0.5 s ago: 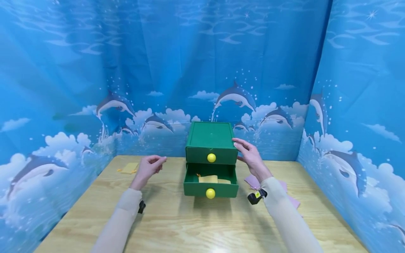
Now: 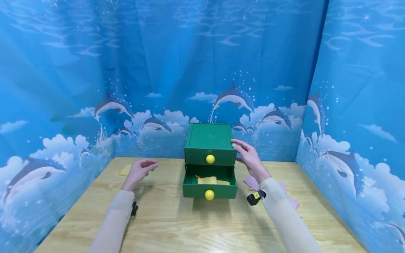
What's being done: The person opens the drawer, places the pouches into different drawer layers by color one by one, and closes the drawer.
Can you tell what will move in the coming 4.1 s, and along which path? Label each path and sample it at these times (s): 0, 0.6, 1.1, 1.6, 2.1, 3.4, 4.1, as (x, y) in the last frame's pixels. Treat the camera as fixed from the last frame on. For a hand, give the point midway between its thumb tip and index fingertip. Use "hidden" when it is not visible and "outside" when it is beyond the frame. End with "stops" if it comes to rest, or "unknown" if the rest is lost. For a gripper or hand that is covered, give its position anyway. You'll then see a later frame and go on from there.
yellow drawstring pouch: (127, 169) (127, 169) (127, 169) (133, 170) (137, 171) (142, 181) (146, 180)
left hand: (157, 163) (143, 166) (132, 172) (128, 174) (129, 177) (136, 181) (141, 179)

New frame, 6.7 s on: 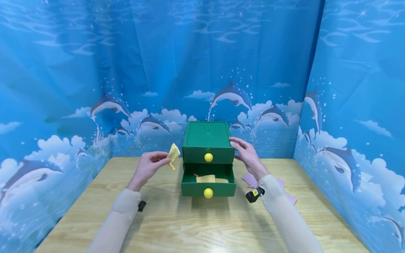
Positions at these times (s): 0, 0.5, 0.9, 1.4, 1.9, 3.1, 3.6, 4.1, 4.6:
yellow drawstring pouch: (173, 153) (180, 155) (190, 159) (199, 166) (201, 174) (202, 177) stops
left hand: (169, 157) (175, 159) (185, 163) (192, 169) (194, 172) (201, 171) (205, 183) (209, 191) (211, 196)

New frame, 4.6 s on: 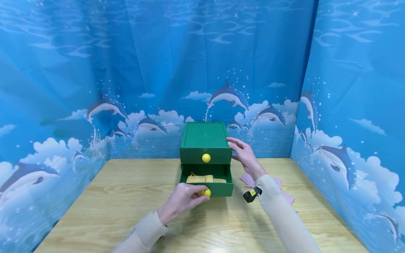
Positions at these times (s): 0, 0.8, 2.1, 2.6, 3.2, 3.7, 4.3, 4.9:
green drawer with yellow knob: (206, 186) (207, 179) (206, 171) stops
left hand: (209, 196) (209, 187) (208, 175) (208, 174) (201, 170) (194, 161) (183, 146) (182, 141)
right hand: (228, 140) (227, 140) (227, 141) (227, 141) (231, 145) (230, 159) (228, 174) (215, 182)

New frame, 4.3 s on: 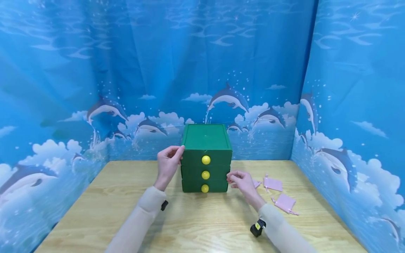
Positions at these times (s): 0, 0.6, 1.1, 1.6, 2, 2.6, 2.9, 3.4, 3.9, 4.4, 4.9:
green drawer with yellow knob: (205, 186) (205, 186) (205, 186) (205, 187) (205, 187) (205, 191) (204, 193) (204, 199) (204, 203) stops
right hand: (228, 176) (215, 184) (209, 187) (205, 189) (204, 188) (203, 194) (203, 198) (202, 205) (202, 211) stops

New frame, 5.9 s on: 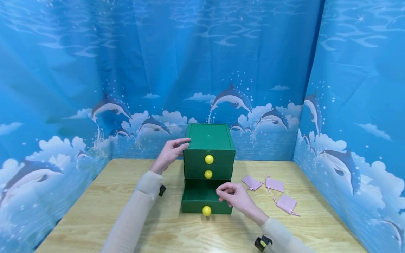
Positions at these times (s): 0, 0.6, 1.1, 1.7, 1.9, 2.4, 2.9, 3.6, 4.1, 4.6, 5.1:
right hand: (216, 193) (233, 180) (240, 178) (250, 177) (252, 177) (252, 178) (252, 179) (253, 183) (253, 186) (251, 184) (249, 176)

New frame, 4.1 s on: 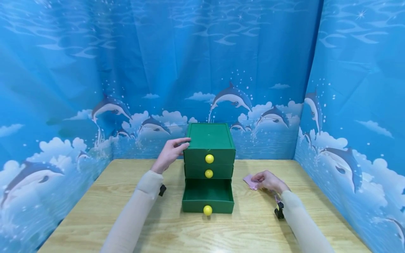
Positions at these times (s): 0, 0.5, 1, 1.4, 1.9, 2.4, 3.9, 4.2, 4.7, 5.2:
pink drawstring pouch: (252, 182) (252, 181) (249, 177) (246, 173) (244, 170) (244, 170) (224, 179) (219, 182) (216, 188) (216, 193)
right hand: (253, 185) (252, 183) (250, 175) (249, 170) (248, 167) (247, 169) (231, 177) (226, 180) (223, 184) (222, 187)

